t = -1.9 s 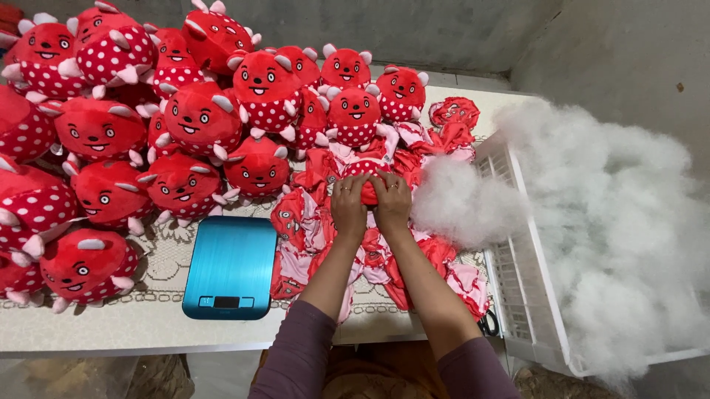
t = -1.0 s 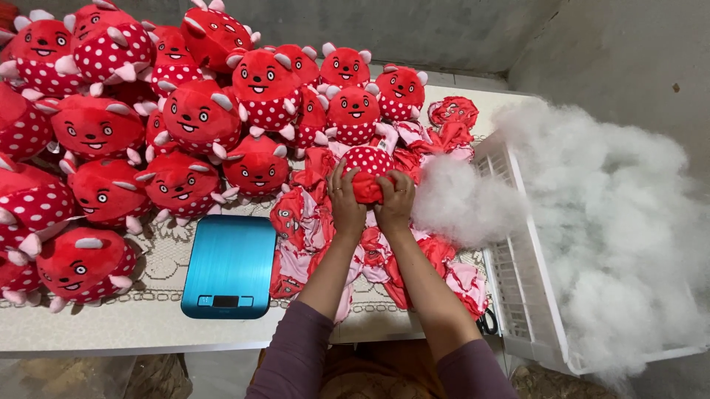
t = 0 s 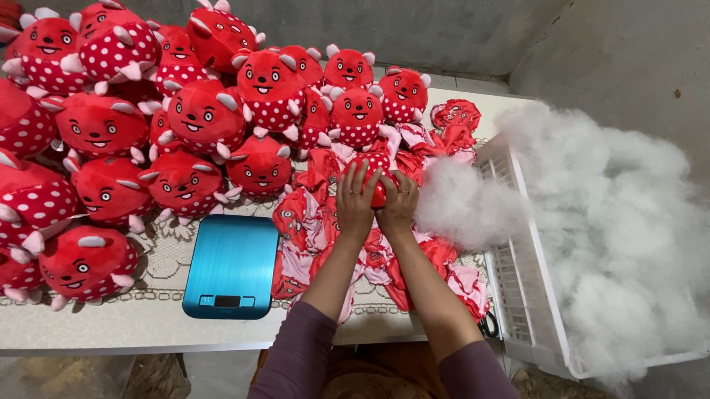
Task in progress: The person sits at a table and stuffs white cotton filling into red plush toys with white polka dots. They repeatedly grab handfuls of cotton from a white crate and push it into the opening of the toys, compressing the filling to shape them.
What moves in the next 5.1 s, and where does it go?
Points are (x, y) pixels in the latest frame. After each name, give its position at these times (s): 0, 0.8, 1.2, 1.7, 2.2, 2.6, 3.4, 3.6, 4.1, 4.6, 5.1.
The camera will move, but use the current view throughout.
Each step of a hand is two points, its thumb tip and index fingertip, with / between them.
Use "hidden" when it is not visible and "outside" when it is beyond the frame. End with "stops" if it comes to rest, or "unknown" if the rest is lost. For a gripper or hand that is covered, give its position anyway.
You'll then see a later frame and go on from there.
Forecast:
left hand: (367, 187)/(381, 168) (367, 186)/(375, 166) (370, 185)/(374, 177) (362, 189)/(368, 180) (363, 188)/(371, 174) (363, 190)/(368, 181) (363, 185)/(371, 172) (370, 186)/(378, 176) (384, 211)/(373, 178) (376, 205)/(369, 174) (365, 188)/(373, 179)
right hand: (376, 188)/(380, 175) (370, 187)/(378, 177) (370, 191)/(378, 171) (377, 186)/(377, 172) (377, 187)/(376, 173) (379, 189)/(376, 174) (380, 188)/(382, 174) (380, 186)/(385, 174) (363, 204)/(379, 176) (373, 187)/(379, 173) (366, 191)/(377, 169)

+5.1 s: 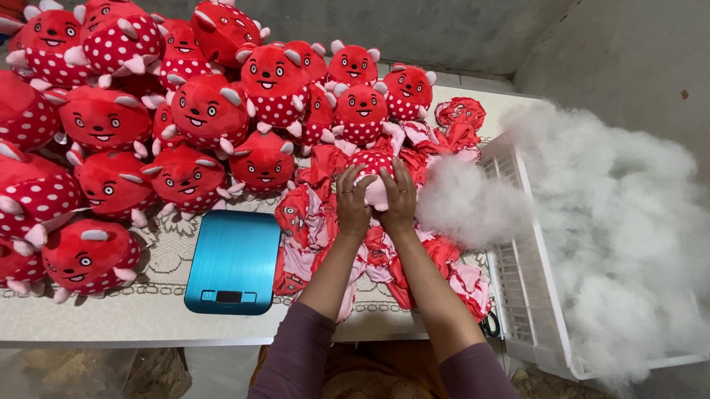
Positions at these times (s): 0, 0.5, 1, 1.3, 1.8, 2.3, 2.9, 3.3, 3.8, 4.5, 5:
left hand: (367, 185)/(375, 177) (370, 183)/(372, 169) (375, 186)/(373, 174) (386, 193)/(369, 166) (376, 184)/(368, 160) (363, 191)/(369, 162) (366, 183)/(367, 163) (379, 182)/(390, 162) (424, 192)/(437, 162) (423, 188)/(431, 166) (411, 183)/(410, 182)
right hand: (368, 188)/(380, 167) (371, 187)/(380, 168) (366, 202)/(376, 172) (365, 200)/(380, 167) (368, 191)/(371, 163) (362, 196)/(370, 165) (376, 185)/(374, 163) (402, 173)/(400, 153) (436, 192)/(432, 172) (424, 194)/(429, 181) (432, 189)/(431, 183)

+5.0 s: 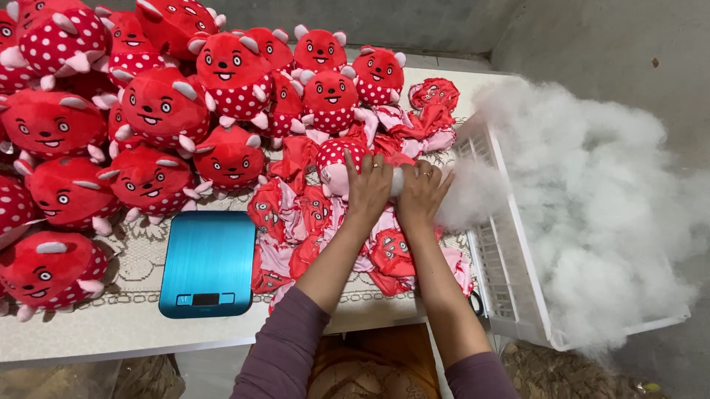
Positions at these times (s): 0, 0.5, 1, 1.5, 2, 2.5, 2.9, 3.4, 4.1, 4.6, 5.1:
small tuft of white cotton: hidden hidden hidden hidden (376, 171) (373, 171) (374, 156) (374, 163) (380, 167) (364, 173) (373, 169)
left hand: (386, 171)/(385, 170) (389, 174)/(392, 161) (380, 170)/(383, 167) (373, 173)/(375, 167) (364, 169)/(366, 160) (376, 178)/(365, 154) (358, 186)/(338, 153) (360, 195)/(358, 150) (350, 188)/(344, 161) (341, 184)/(338, 168) (339, 179)/(338, 175)
right hand: (408, 175)/(407, 169) (383, 183)/(368, 157) (398, 178)/(393, 156) (402, 177)/(397, 161) (413, 175)/(427, 143) (375, 176)/(376, 151) (376, 166)/(380, 139) (367, 171)/(373, 158) (376, 172)/(389, 151) (355, 180)/(363, 182) (372, 177)/(371, 159)

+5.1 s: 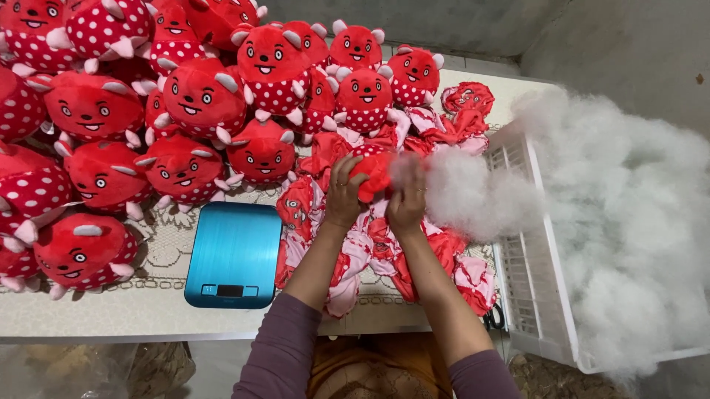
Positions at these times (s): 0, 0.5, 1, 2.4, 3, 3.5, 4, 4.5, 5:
small tuft of white cotton: (404, 171) (409, 175) (404, 179) (402, 165) (404, 167) (387, 166) (382, 168) (385, 177) (380, 181)
left hand: (369, 180)/(369, 175) (366, 186)/(370, 168) (391, 189)/(404, 156) (385, 172)/(382, 163) (386, 177)/(381, 166) (382, 180)/(370, 150) (380, 188)/(367, 169) (382, 196)/(372, 161) (375, 197)/(370, 161)
right hand: (401, 180)/(403, 161) (407, 182)/(403, 164) (404, 183)/(403, 185) (421, 144)/(415, 133) (449, 139)/(474, 104) (385, 169)/(376, 151) (388, 176)/(376, 155) (381, 182)/(380, 165) (379, 196)/(381, 177)

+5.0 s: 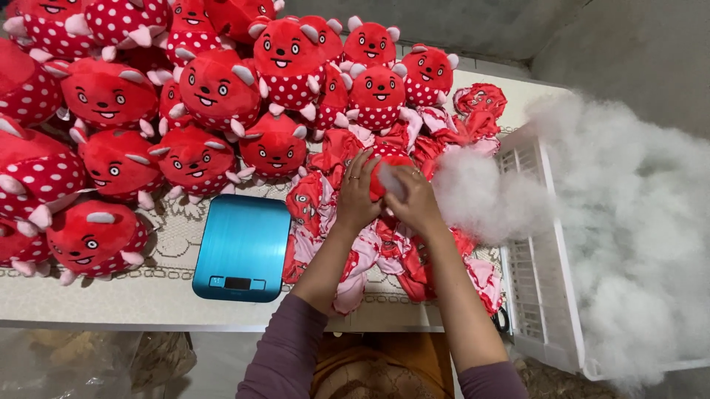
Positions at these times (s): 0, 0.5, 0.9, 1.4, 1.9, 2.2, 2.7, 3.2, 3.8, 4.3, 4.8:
left hand: (384, 195)/(381, 159) (383, 191)/(381, 158) (382, 194)/(383, 158) (387, 196)/(378, 158) (382, 196)/(379, 157) (387, 194)/(374, 153) (388, 198)/(387, 160) (391, 192)/(393, 164) (384, 183)/(391, 175) (368, 183)/(377, 161) (372, 183)/(382, 161)
right hand: (388, 194)/(391, 175) (382, 174)/(373, 149) (392, 157)/(390, 144) (389, 176)/(392, 170) (392, 161)/(381, 145) (390, 182)/(391, 175) (398, 151)/(394, 149) (396, 164)/(389, 149) (400, 174)/(392, 145) (395, 191)/(389, 159) (395, 181)/(400, 174)

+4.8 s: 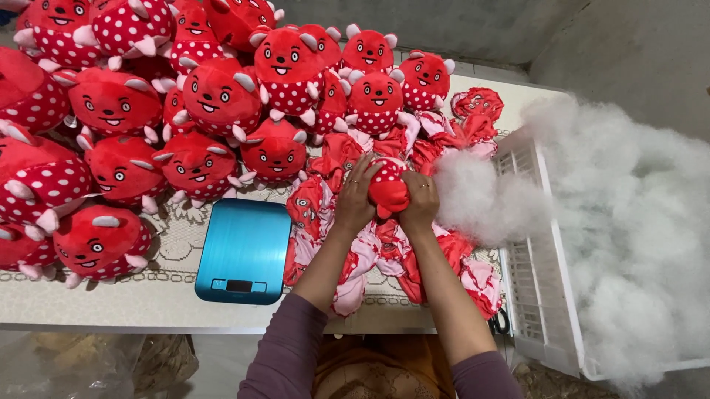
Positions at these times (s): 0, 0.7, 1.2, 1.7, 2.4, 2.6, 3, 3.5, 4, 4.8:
left hand: (374, 185)/(383, 163) (381, 187)/(373, 158) (375, 183)/(372, 161) (373, 183)/(376, 162) (381, 186)/(382, 172) (381, 189)/(379, 179) (372, 184)/(373, 176) stops
right hand: (396, 184)/(401, 176) (399, 184)/(396, 173) (392, 189)/(406, 165) (389, 185)/(394, 189) (389, 185)/(395, 170) (384, 187)/(387, 174) (384, 187)/(394, 168) (387, 187)/(386, 179) (387, 191)/(390, 185) (386, 191)/(384, 177)

